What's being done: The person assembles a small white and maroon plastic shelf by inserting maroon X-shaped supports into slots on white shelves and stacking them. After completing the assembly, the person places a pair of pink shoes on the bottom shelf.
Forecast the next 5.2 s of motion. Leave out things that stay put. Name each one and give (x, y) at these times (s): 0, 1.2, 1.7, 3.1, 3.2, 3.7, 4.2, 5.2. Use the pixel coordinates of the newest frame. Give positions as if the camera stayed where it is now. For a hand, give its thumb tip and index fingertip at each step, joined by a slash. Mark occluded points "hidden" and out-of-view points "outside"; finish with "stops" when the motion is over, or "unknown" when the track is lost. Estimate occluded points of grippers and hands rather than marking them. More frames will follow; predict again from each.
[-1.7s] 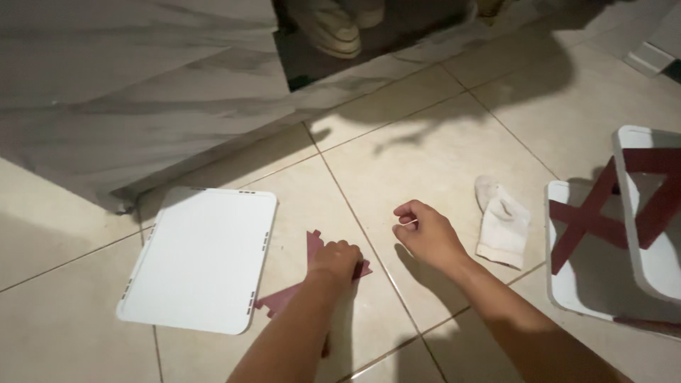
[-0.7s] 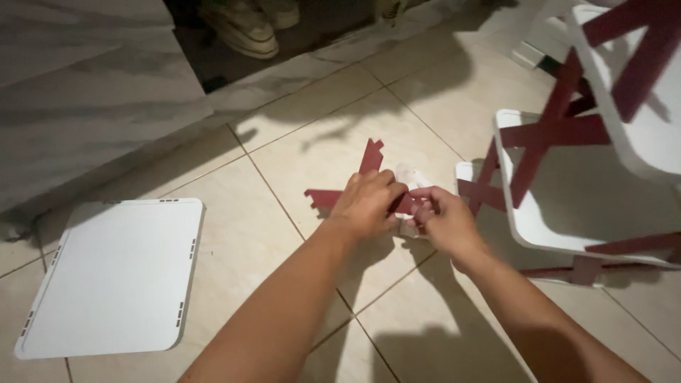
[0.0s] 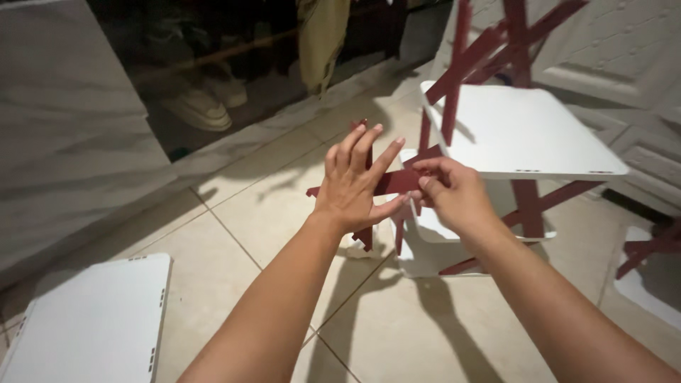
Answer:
maroon X-shaped support: (365, 186) (529, 163) (572, 129) (581, 118) (583, 116) (581, 116) (586, 116) (583, 121)
left hand: (406, 197)/(401, 139) (537, 161)/(486, 159) (537, 143)/(541, 133) (511, 162)/(520, 148) (514, 161)/(520, 148) (516, 163)/(523, 149) (521, 164)/(531, 145) (512, 166)/(526, 150)
right hand: (424, 177)/(414, 168) (616, 158)/(612, 146) (592, 188)/(593, 167) (604, 168)/(606, 154) (605, 166)/(604, 153) (601, 166)/(598, 154) (608, 168)/(602, 154) (610, 176)/(606, 162)

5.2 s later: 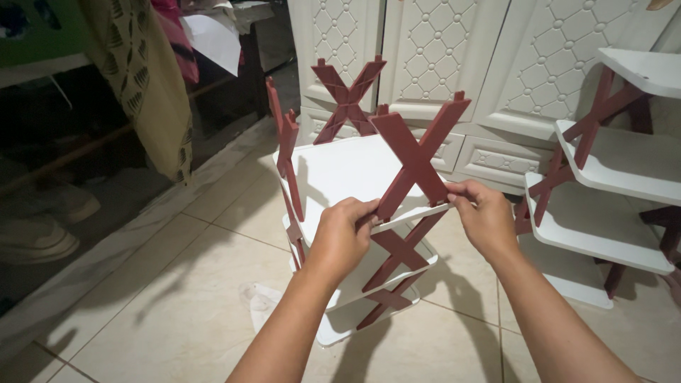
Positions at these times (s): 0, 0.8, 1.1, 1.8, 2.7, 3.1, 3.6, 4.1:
maroon X-shaped support: (416, 162) (422, 169) (420, 165) (424, 167) (401, 176) (401, 177) (403, 180) (395, 180)
left hand: (372, 218)/(379, 200) (374, 222)/(380, 206) (371, 224)/(376, 208) (374, 224)/(381, 206) (349, 215)/(353, 205) (353, 214)/(354, 211) (356, 218)/(355, 213) (352, 214)/(350, 212)
right hand: (455, 198)/(449, 186) (446, 203)/(445, 188) (447, 199)/(446, 187) (449, 200)/(447, 192) (430, 215)/(427, 203) (433, 214)/(427, 210) (434, 217)/(432, 212) (431, 215)/(424, 204)

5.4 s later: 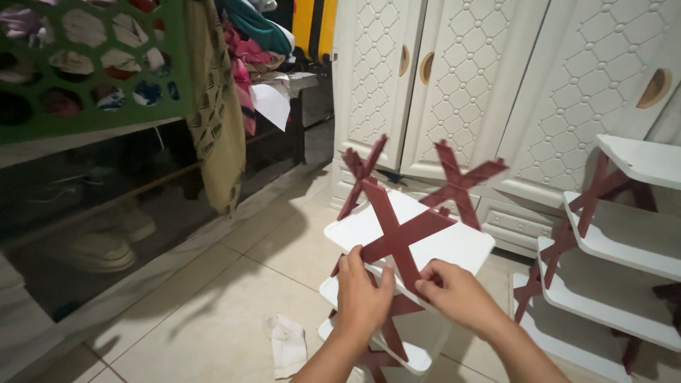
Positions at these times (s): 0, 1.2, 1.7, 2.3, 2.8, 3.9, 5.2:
maroon X-shaped support: (398, 238) (366, 225) (374, 247) stops
white slotted shelf panel: hidden outside outside outside outside outside (138, 348)
partly assembled white and maroon rack: (399, 293) (441, 309) (428, 289) stops
left hand: (389, 267)/(357, 247) (342, 261)/(341, 273) (303, 346)/(304, 341) outside outside outside (106, 317)/(109, 324)
right hand: (418, 285)/(423, 286) (353, 276)/(358, 250) (286, 342)/(279, 328) outside outside outside (245, 277)/(255, 283)

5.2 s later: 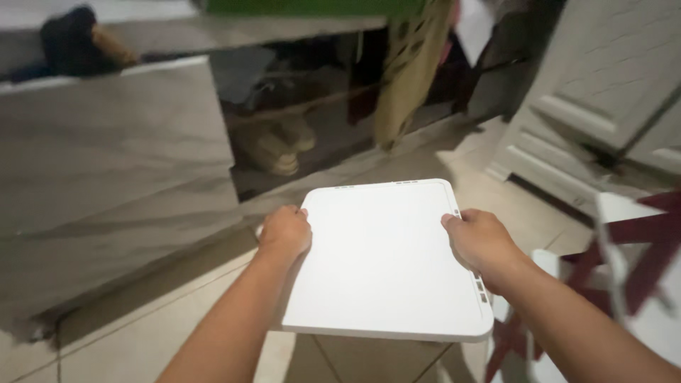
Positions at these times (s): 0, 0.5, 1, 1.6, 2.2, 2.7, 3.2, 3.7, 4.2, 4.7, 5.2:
white slotted shelf panel: (383, 259) (510, 158) outside outside outside outside outside outside outside outside outside
left hand: (304, 209)/(300, 215) (369, 83)/(356, 96) (564, 70)/(514, 77) (663, 104)/(633, 102) outside outside outside outside outside outside outside
right hand: (446, 218)/(445, 228) (644, 108)/(621, 108) outside outside outside outside outside outside outside outside outside

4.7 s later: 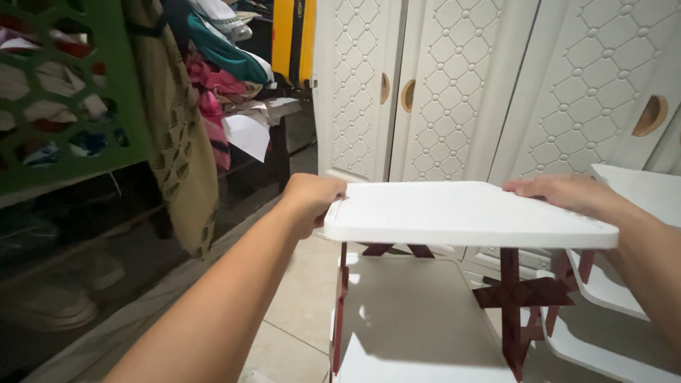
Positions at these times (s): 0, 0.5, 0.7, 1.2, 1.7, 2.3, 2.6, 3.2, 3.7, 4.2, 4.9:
maroon X-shaped support: (343, 283) (343, 283) (343, 283) (343, 283) (343, 283) (349, 304) (355, 291) (375, 263) (374, 270) stops
white slotted shelf panel: (452, 211) (439, 241) (442, 243) (435, 238) (438, 236) (442, 230) (442, 217) (454, 214) (451, 223) stops
left hand: (344, 190)/(343, 196) (345, 206)/(342, 213) (344, 214)/(345, 218) (346, 206)/(352, 213) (331, 234)/(344, 230) (375, 276)/(382, 252) (376, 255)/(373, 228) (389, 276)/(389, 245) (384, 278)/(390, 242) (389, 277)/(387, 240) (390, 277)/(391, 241)
right hand: (526, 195)/(511, 193) (513, 219)/(499, 207) (522, 221)/(508, 209) (427, 287)/(414, 221) (447, 292)/(378, 256) (454, 303)/(402, 243) (461, 268)/(411, 230) (499, 283)/(444, 232) (491, 285)/(431, 242) (491, 287)/(436, 242) (486, 295)/(434, 242)

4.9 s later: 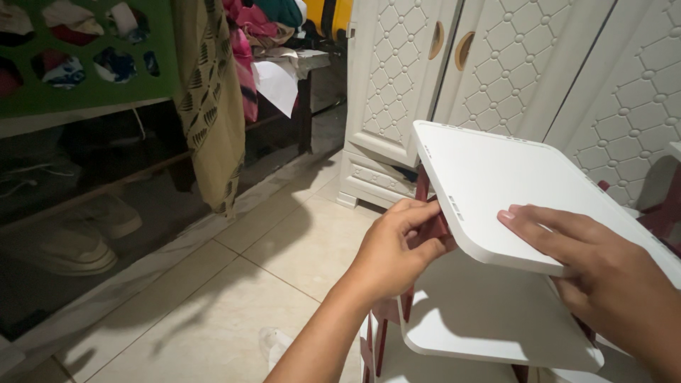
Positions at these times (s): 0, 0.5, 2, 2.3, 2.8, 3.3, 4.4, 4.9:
maroon X-shaped support: (425, 238) (423, 238) (462, 260) (470, 273) (469, 275) (475, 272) (474, 266) (474, 265)
white slotted shelf panel: (524, 194) (520, 196) (547, 212) (551, 215) (556, 221) (558, 214) (560, 213) (553, 216)
partly assembled white and maroon rack: (487, 321) (487, 321) (518, 344) (535, 352) (537, 351) (535, 345) stops
left hand: (446, 247)/(449, 206) (445, 247)/(448, 212) (512, 292)/(493, 241) (529, 291)/(524, 261) (519, 278)/(527, 270) (521, 281)/(529, 270) (521, 275)/(525, 267) (520, 271)/(518, 260)
right hand: (555, 276)/(504, 213) (561, 273)/(503, 217) (569, 304)/(538, 234) (596, 327)/(558, 260) (597, 321)/(549, 261) (586, 299)/(545, 251) (589, 302)/(559, 245) (582, 304)/(545, 251)

